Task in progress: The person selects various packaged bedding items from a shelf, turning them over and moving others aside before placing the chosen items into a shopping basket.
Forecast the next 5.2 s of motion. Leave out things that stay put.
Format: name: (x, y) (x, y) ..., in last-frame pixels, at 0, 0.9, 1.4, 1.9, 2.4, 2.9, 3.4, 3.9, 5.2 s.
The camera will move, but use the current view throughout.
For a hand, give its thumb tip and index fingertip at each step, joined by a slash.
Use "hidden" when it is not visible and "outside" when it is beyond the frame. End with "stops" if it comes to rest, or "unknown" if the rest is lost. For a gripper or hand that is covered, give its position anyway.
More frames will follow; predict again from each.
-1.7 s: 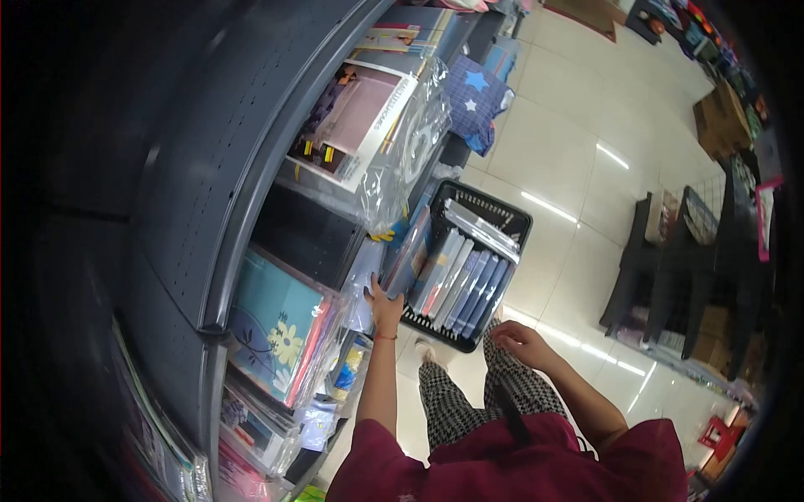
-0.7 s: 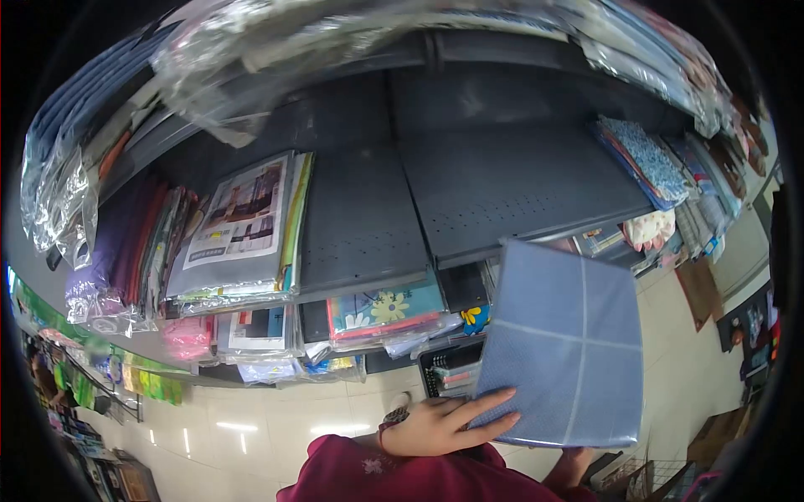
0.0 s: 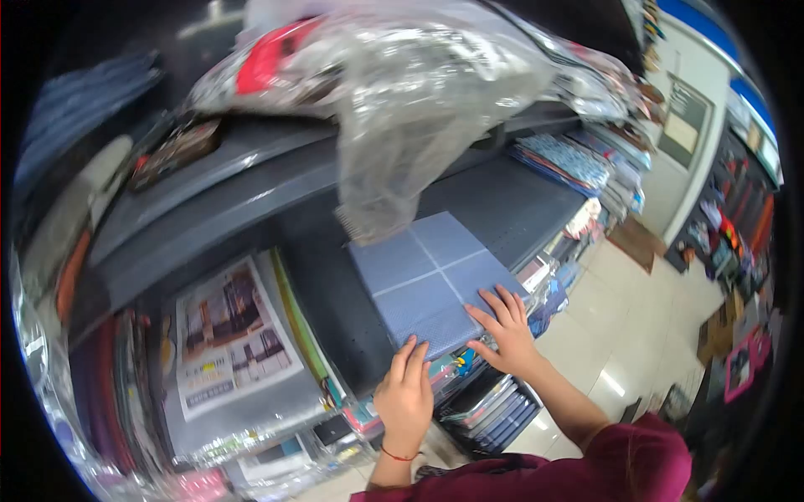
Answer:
light blue checked bedding pack: (435, 280) (406, 256) stops
blue bedding pack with tan stripes: (526, 389) (526, 389) (526, 389) (517, 372) (616, 292) (409, 240) (410, 244) (389, 248) (389, 248)
left hand: (425, 365)/(423, 346) (436, 405)/(441, 404) (475, 435)/(463, 425) (492, 414)/(479, 414) (590, 387)/(583, 365) (403, 306)/(396, 292) (403, 302)/(397, 286) (457, 403)/(458, 400) (471, 416)/(459, 414)
right hand: (475, 342)/(475, 308) (522, 355)/(515, 356) (519, 391)/(517, 386) (528, 385)/(529, 380) (649, 345)/(658, 329) (481, 261)/(479, 250) (482, 262)/(482, 251) (536, 390)/(529, 384) (504, 389)/(506, 376)

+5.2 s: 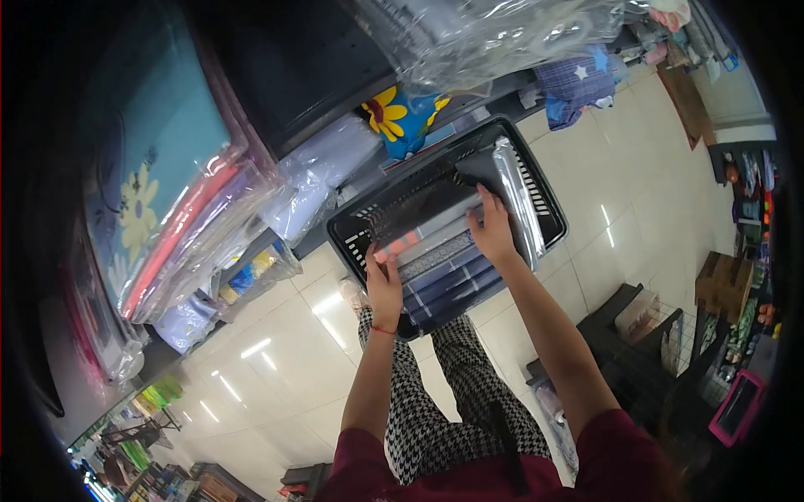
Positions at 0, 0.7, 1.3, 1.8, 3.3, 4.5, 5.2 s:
gray and coral bedding pack with pink label: (427, 222) (484, 326) hidden hidden hidden hidden hidden
left hand: (391, 256)/(373, 244) (397, 387)/(367, 353) unknown
right hand: (470, 213)/(481, 185) (592, 311)/(611, 279) unknown

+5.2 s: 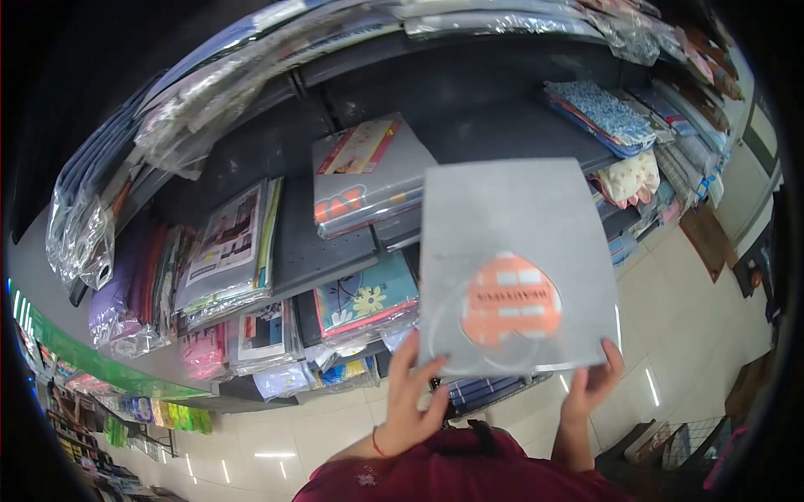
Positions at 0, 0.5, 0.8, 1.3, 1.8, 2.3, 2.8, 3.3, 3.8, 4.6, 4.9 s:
gray bedding pack with orange heart: (515, 267) (357, 163) (357, 163) (370, 186) stops
gray and purple patterned bedding pack: (474, 369) (474, 369) (474, 369) (474, 369) (468, 361) (492, 353) (498, 252) (354, 156) (366, 173) stops
gray and white plaid bedding pack: (519, 343) (519, 343) (519, 343) (519, 343) (519, 343) (519, 343) (519, 343) (519, 343) (519, 343) (518, 336) (531, 329)
left hand: (440, 383)/(443, 355) (305, 332)/(302, 316) (255, 443)/(258, 430) (402, 346)/(408, 352) (449, 381)/(442, 375) (462, 377)/(452, 358) (438, 370)/(408, 342) (332, 206)/(305, 191) (325, 250)/(313, 237) (523, 364)/(522, 358) (526, 330)/(534, 313)
right hand: (576, 364)/(602, 339) (415, 183)/(424, 164) (412, 174)/(418, 157) (503, 332)/(498, 323) (493, 366)/(499, 353) (529, 365)/(538, 350) (587, 341)/(620, 312) (414, 166)/(420, 148) (517, 270)/(521, 254) (514, 357)/(529, 344) (533, 356)/(540, 344)

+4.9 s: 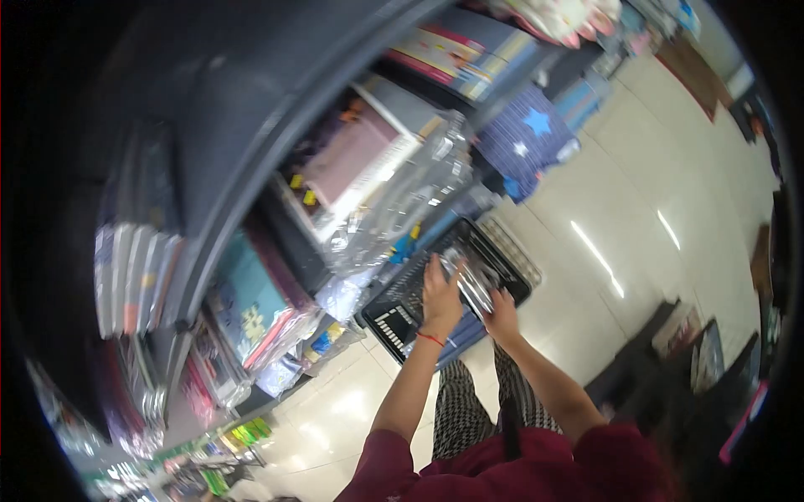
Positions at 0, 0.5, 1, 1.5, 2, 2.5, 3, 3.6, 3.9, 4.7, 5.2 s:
gray and white plaid bedding pack: (466, 280) (466, 402) (90, 312) (90, 255) (88, 262) (92, 267) stops
gray bedding pack with blue edge: (445, 297) (445, 297) (445, 297) (445, 297) (445, 297) (445, 297) (468, 278) (433, 422) (131, 449) (114, 206) (102, 244)
left hand: (455, 290)/(461, 262) (414, 486)/(427, 486) (124, 421)/(108, 423) (92, 331)/(86, 322) (87, 337)/(81, 317) (326, 375)/(303, 359) (465, 315)/(443, 292) (405, 483)/(347, 416) outside (80, 326)/(78, 311) (319, 385)/(327, 383)
right hand: (484, 310)/(492, 291) (560, 462)/(565, 452) (104, 393)/(83, 385) (87, 296)/(76, 278) (89, 292)/(76, 277) (427, 308)/(422, 291) (477, 310)/(487, 291) (562, 443)/(561, 423) unknown

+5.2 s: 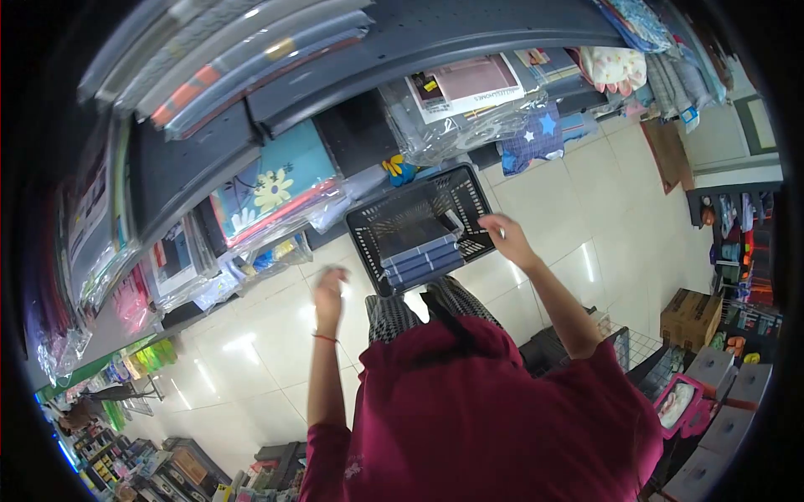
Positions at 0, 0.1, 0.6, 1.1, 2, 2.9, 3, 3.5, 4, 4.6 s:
gray bedding pack with blue label: (427, 275) (427, 275) (427, 277) (492, 245) outside outside stops
blue bedding pack with white grid: (425, 267) (425, 267) (425, 267) (425, 267) (425, 267) (425, 267) (425, 267) (430, 273) (574, 237) outside
left hand: (331, 274)/(337, 273) (379, 294)/(382, 291) (401, 286)/(383, 283) (432, 280)/(426, 262) (454, 37)/outside (393, 296)/(379, 280) (396, 309)/(382, 298) (412, 291)/(397, 291) (512, 287)/(491, 275) (452, 21)/outside
right hand: (487, 226)/(481, 218) (490, 243)/(485, 237) (456, 270)/(463, 251) (536, 235)/(543, 223) (553, 5)/outside (477, 243)/(477, 222) (471, 267)/(473, 245) (461, 264)/(470, 246) (623, 246)/(625, 238) (551, 25)/(571, 7)

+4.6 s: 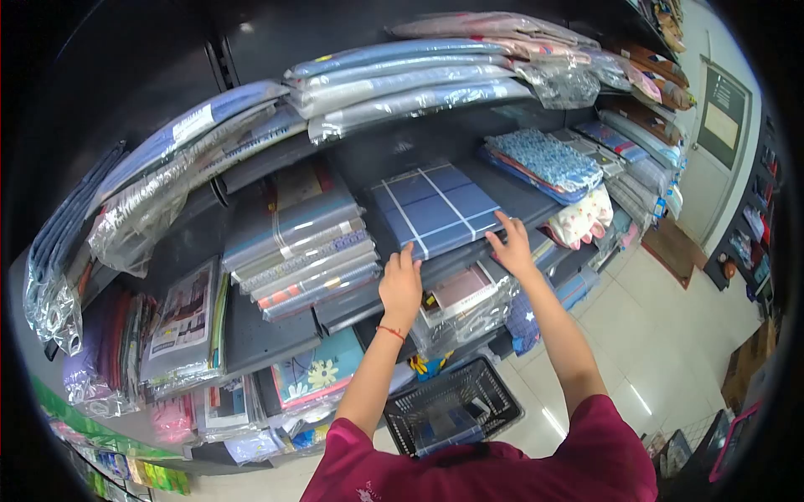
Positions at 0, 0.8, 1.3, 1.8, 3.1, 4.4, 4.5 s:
blue bedding pack with white grid: (436, 208) (446, 229) stops
blue grid bedding pack with blue label: (446, 424) (446, 424) (446, 424) (443, 425) (451, 205) hidden hidden
left hand: (421, 262)/(410, 245) (416, 275)/(409, 255) outside (426, 444)/(421, 443) (445, 279)/(438, 245) outside outside
right hand: (488, 235)/(499, 213) (493, 259)/(507, 237) (567, 478)/(563, 486) (472, 429)/(477, 423) (510, 223)/(524, 211) (567, 472)/(564, 478) (572, 454)/(572, 457)

